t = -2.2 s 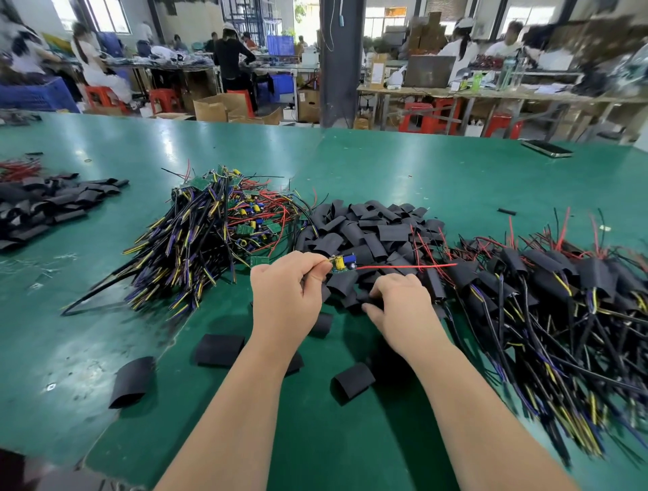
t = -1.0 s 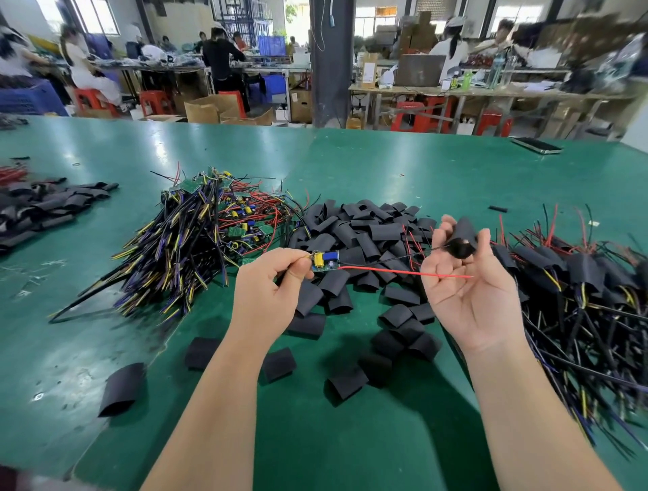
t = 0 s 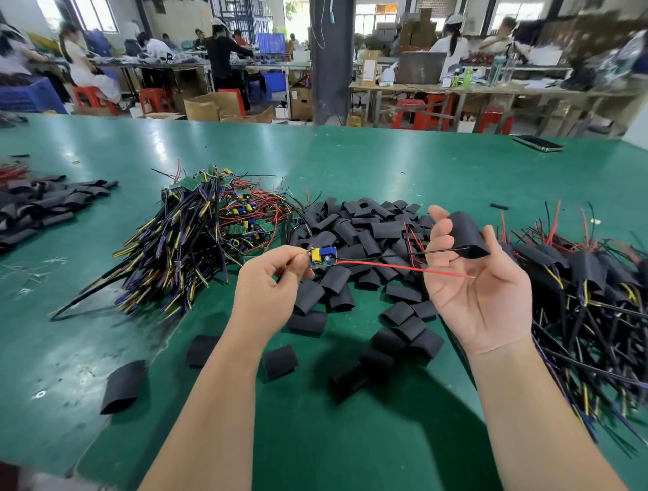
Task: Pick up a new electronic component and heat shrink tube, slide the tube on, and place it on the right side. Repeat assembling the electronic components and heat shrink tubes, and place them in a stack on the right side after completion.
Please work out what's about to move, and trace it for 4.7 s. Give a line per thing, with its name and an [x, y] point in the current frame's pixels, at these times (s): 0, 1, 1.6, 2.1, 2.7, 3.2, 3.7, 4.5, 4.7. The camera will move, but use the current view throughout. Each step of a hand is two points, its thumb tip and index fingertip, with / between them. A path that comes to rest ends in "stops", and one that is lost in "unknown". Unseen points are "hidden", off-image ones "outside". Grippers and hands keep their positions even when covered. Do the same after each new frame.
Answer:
small circuit board with wires: [322, 255] [314, 249] [322, 267] [329, 284] [324, 297] [361, 290] [361, 278] [365, 271] [367, 270]
black heat shrink tube: [467, 235] [457, 235] [417, 249] [405, 249] [412, 261] [464, 239] [474, 239] [384, 268] [384, 267]
left hand: [301, 253]/[316, 263] [292, 251]/[306, 269] [328, 261]/[337, 235] [359, 268]/[375, 268] [341, 305]/[324, 245] [356, 296]/[351, 294] [340, 279]/[354, 262] [344, 278]/[348, 270] [346, 278]/[350, 273]
right hand: [475, 226]/[421, 211] [468, 230]/[430, 209] [429, 240]/[405, 228] [414, 246]/[406, 237] [395, 263]/[402, 262] [449, 239]/[457, 238] [473, 234]/[468, 235] [377, 274]/[367, 258] [376, 272]/[369, 259]

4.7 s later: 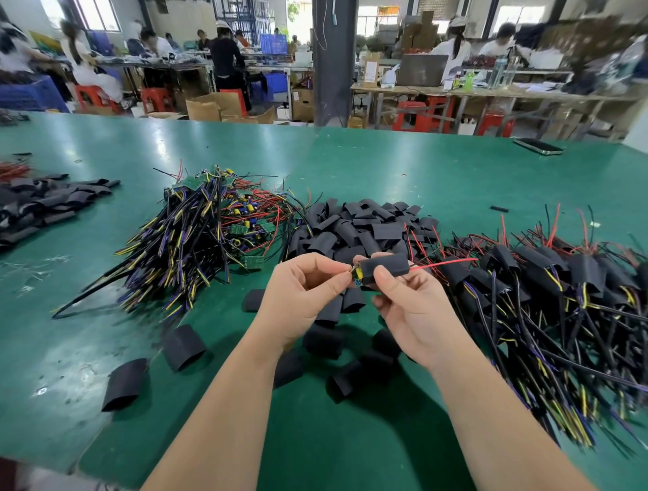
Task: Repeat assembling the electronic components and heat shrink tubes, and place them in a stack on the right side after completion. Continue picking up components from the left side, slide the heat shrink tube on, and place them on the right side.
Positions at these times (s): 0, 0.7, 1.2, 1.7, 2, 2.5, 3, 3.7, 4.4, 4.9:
small circuit board with wires: [367, 270] [363, 271] [362, 270] [373, 268] [366, 272] [507, 226] [481, 263] hidden hidden hidden
black heat shrink tube: [384, 267] [375, 269] [368, 269] [378, 267] [369, 272] [510, 225] [481, 263] hidden hidden hidden
small circuit board with wires: hidden hidden hidden hidden hidden hidden hidden [261, 272] [370, 275] [356, 276]
left hand: [346, 278]/[350, 273] [344, 267]/[334, 250] [340, 263]/[326, 250] [350, 279]/[358, 268] [347, 282]/[331, 262] [286, 271]/[290, 264] [273, 280]/[256, 255] [258, 274]/[258, 262] [360, 293]/[338, 248] [339, 274]/[344, 245]
right hand: [376, 273]/[369, 259] [377, 270]/[364, 257] [380, 265]/[361, 259] [369, 277]/[377, 251] [358, 279]/[373, 239] [500, 228]/[529, 233] [477, 268]/[483, 247] [433, 270]/[422, 260] [368, 280]/[369, 270] [367, 274]/[371, 271]

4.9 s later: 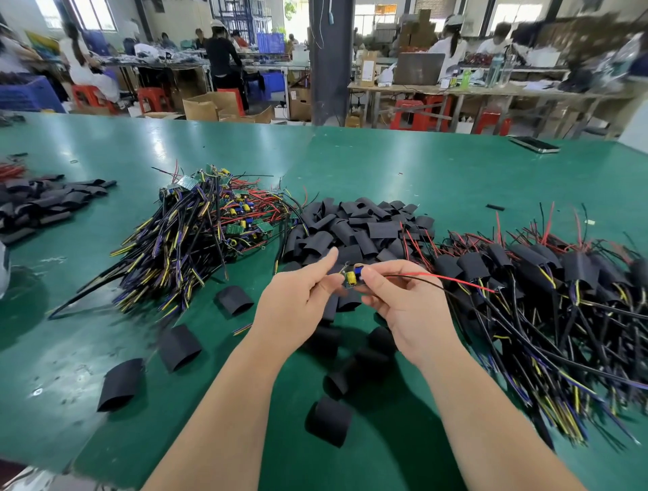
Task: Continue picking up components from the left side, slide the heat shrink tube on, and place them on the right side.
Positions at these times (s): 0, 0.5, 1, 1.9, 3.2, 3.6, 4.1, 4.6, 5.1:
small circuit board with wires: [351, 274] [347, 273] [322, 261] [314, 247] [317, 252] [350, 262] [352, 266] [354, 268] [366, 267]
black heat shrink tube: hidden hidden [332, 334] [471, 238] [452, 230] [387, 255] [386, 259] [387, 265] [380, 265]
left hand: [334, 273]/[339, 244] [340, 281]/[347, 249] [323, 268]/[324, 246] [310, 251]/[313, 234] [314, 254]/[317, 235] [345, 269]/[337, 258] [347, 267]/[345, 262] [347, 269]/[348, 264] [350, 268]/[353, 270]
right hand: [362, 272]/[366, 270] [370, 267]/[371, 264] [319, 341]/[326, 315] [474, 236]/[462, 238] [449, 234]/[436, 219] [384, 262]/[387, 238] [383, 268]/[385, 253] [382, 277]/[381, 251] [379, 270]/[372, 267]

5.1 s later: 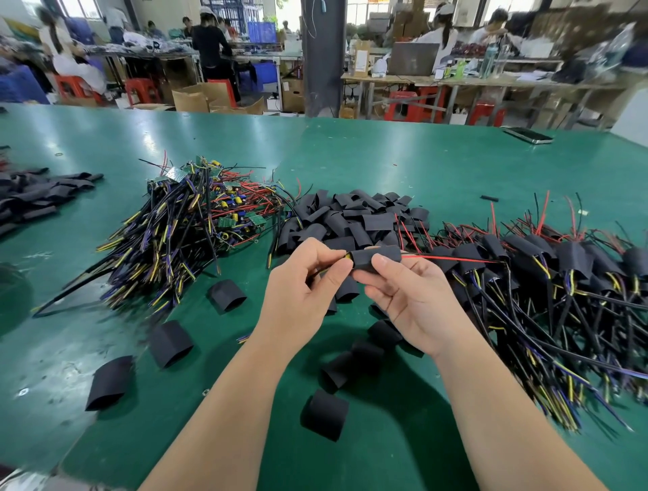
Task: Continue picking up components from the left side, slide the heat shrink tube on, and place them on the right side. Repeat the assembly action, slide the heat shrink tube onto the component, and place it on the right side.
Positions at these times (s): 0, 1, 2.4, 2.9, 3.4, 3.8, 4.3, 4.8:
left hand: [344, 260]/[348, 262] [345, 271]/[332, 246] [219, 209]/[186, 200] [182, 208]/[188, 215] [195, 222]/[183, 242] [194, 214]/[146, 208] [202, 221]/[159, 205] [228, 277]/[232, 270]
right hand: [375, 262]/[367, 259] [354, 267]/[371, 228] [417, 265]/[407, 254] [402, 269]/[392, 261] [397, 272]/[387, 265] [392, 274]/[381, 267] [386, 276]/[376, 269] [380, 279]/[371, 273]

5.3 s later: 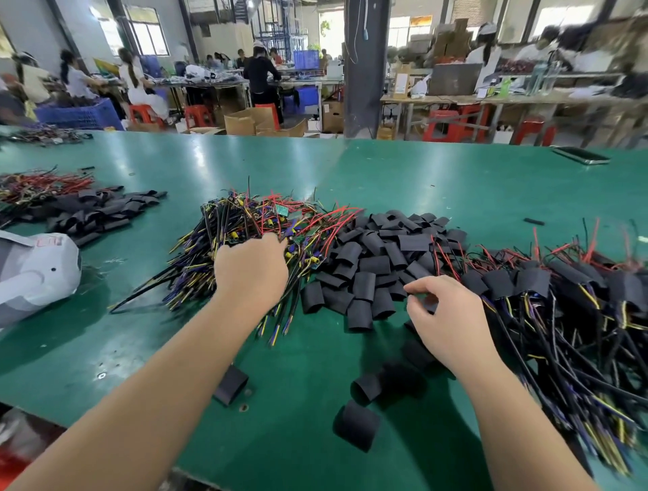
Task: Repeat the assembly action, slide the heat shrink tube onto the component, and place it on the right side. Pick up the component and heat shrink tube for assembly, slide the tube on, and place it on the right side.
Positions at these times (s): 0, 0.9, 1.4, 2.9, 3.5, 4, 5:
small circuit board with wires: hidden [402, 283] [382, 286] [333, 257] [356, 270] [374, 278] [375, 279]
black heat shrink tube: hidden hidden hidden [464, 253] [468, 248] [411, 270] [407, 279]
left hand: [274, 244]/[268, 252] [375, 272]/[383, 261] [355, 296]/[367, 290] [317, 273]/[320, 262] [329, 282]/[341, 272] [348, 284]/[358, 281] [337, 301]/[353, 295]
right hand: [410, 297]/[400, 291] [412, 271]/[415, 274] [378, 297]/[393, 276] [472, 258]/[463, 252] [479, 259]/[472, 251] [419, 276]/[421, 261] [401, 284]/[410, 268]

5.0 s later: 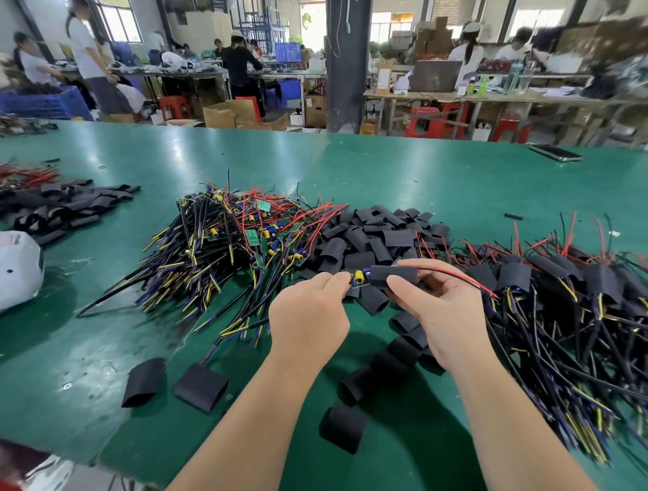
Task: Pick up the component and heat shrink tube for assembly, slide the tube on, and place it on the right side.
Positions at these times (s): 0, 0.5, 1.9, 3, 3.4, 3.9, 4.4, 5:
small circuit board with wires: [361, 276] [362, 282] [534, 220] hidden hidden hidden hidden hidden
black heat shrink tube: [394, 275] [392, 282] [534, 217] hidden hidden hidden hidden hidden
small circuit board with wires: hidden hidden hidden [372, 285] [355, 289] [344, 273] [343, 272] [358, 280]
black heat shrink tube: hidden hidden [372, 300] [372, 300] [372, 301] [372, 311] [478, 241] [391, 274]
left hand: [322, 300]/[338, 293] [328, 289]/[346, 282] [283, 289]/[277, 271] [341, 284]/[357, 281] [336, 287]/[342, 287] [321, 276]/[329, 274] [320, 274]/[327, 272] [339, 281]/[344, 280]
right hand: [388, 281]/[397, 264] [390, 292]/[391, 271] [538, 230]/[551, 225] [383, 282]/[384, 276] [376, 303]/[370, 284] [367, 315]/[367, 290] [487, 254]/[478, 243] [383, 286]/[398, 257]

